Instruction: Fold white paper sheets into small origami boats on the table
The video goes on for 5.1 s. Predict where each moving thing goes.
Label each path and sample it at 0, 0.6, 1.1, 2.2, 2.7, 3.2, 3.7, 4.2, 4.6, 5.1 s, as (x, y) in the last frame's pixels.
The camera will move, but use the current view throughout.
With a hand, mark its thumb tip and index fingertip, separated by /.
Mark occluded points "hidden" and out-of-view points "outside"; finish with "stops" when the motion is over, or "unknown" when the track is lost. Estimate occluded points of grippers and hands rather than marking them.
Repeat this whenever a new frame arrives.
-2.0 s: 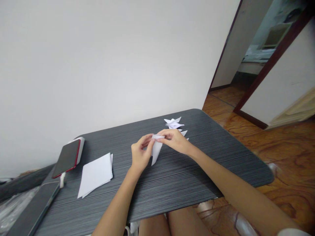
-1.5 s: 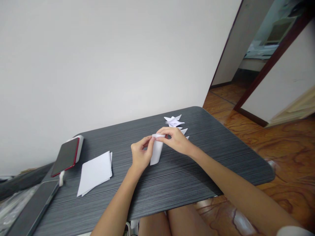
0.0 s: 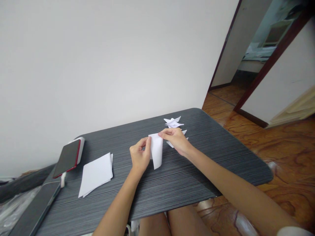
folded white paper sheet: (157, 149) (155, 148) (151, 146) (147, 142) (153, 150) (158, 149) (159, 147) (151, 134) (154, 138) (158, 147)
left hand: (150, 140)/(152, 140) (146, 137)/(149, 138) (141, 136)/(143, 136) (135, 135)/(137, 134) (154, 145)/(158, 144) (129, 135)/(133, 137) (140, 138)/(139, 144) (153, 139)/(156, 136) (150, 138)/(152, 135) (153, 141)/(153, 140)
right hand: (158, 135)/(158, 136) (153, 142)/(155, 142) (153, 145)/(157, 145) (154, 141)/(151, 148) (157, 145)/(158, 150) (163, 141)/(165, 146) (165, 137)/(166, 144) (156, 136)/(157, 139) (157, 137)/(156, 136) (160, 140)/(157, 143)

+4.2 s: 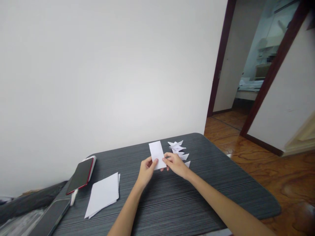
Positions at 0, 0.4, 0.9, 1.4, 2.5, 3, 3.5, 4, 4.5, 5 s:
folded white paper sheet: (157, 155) (160, 159) (164, 167) (163, 160) (163, 165) (164, 159) (160, 164) (159, 165) (157, 159) (158, 157)
left hand: (159, 160)/(162, 158) (156, 159)/(158, 156) (159, 162)/(159, 161) (159, 161)/(159, 154) (159, 161)/(160, 168) (157, 160)/(159, 160) (157, 160)/(157, 156) (157, 162)/(157, 155) (155, 157)/(154, 155) (154, 157)/(150, 157)
right hand: (162, 157)/(163, 160) (163, 158)/(162, 157) (166, 161)/(163, 164) (164, 157)/(164, 157) (164, 161)/(164, 163) (167, 155)/(167, 158) (162, 160)/(162, 159) (160, 164)/(161, 164) (164, 158)/(162, 156) (165, 157)/(162, 156)

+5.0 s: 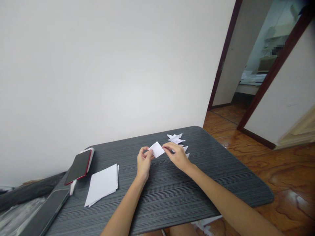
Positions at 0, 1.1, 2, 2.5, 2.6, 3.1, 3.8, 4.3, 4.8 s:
folded white paper sheet: (157, 149) (162, 153) (163, 155) (162, 155) (162, 155) (163, 156) (162, 151) (161, 148) (163, 150)
left hand: (153, 149)/(149, 149) (157, 151)/(158, 153) (157, 152)/(159, 157) (157, 153)/(158, 156) (157, 153)/(158, 156) (160, 155)/(160, 159) (154, 150)/(157, 153) (156, 153)/(159, 152) (158, 154)/(159, 150)
right hand: (165, 149)/(161, 148) (165, 154)/(156, 151) (166, 157)/(156, 157) (159, 157)/(158, 144) (160, 157)/(158, 148) (160, 158)/(160, 157) (163, 152)/(159, 147) (162, 153)/(161, 150) (163, 149)/(164, 149)

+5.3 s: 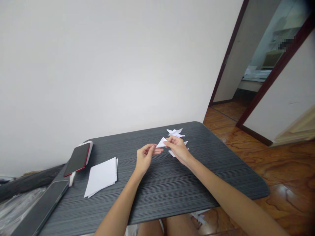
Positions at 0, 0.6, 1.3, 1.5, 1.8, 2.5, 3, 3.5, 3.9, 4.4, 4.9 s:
folded white paper sheet: (162, 144) (162, 145) (161, 145) (160, 146) (160, 146) (159, 144) (156, 145) (156, 146) (159, 144) (158, 149) (159, 146)
left hand: (156, 146)/(158, 147) (162, 149)/(161, 151) (160, 148)/(159, 151) (162, 149)/(161, 154) (159, 147)/(162, 154) (158, 149)/(158, 140) (157, 147)/(160, 147) (154, 146)/(159, 147) (156, 148)/(160, 145) (156, 146)/(154, 144) (162, 151)/(158, 145)
right hand: (163, 142)/(168, 144) (162, 144)/(166, 146) (162, 145)/(164, 147) (161, 146)/(163, 148) (162, 144)/(161, 147) (162, 142)/(162, 142) (158, 149)/(159, 146) (161, 145)/(159, 146) (162, 146)/(161, 144) (161, 145)/(161, 148) (161, 149)/(160, 145)

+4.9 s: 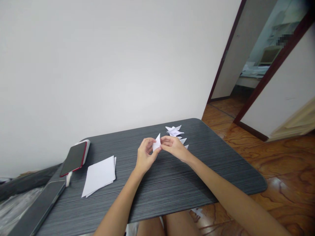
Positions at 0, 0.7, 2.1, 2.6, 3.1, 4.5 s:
folded white paper sheet: (157, 144) (154, 144) (156, 148) (157, 148) (155, 147) (157, 153)
left hand: (160, 149)/(156, 143) (158, 145)/(154, 139) (155, 146)/(155, 139) (152, 151)/(158, 142) (154, 143)/(156, 144) (153, 144)/(153, 153)
right hand: (159, 147)/(159, 143) (156, 148)/(156, 144) (159, 146)/(159, 143) (164, 145)/(158, 145) (162, 144)/(158, 142) (157, 147)/(158, 153)

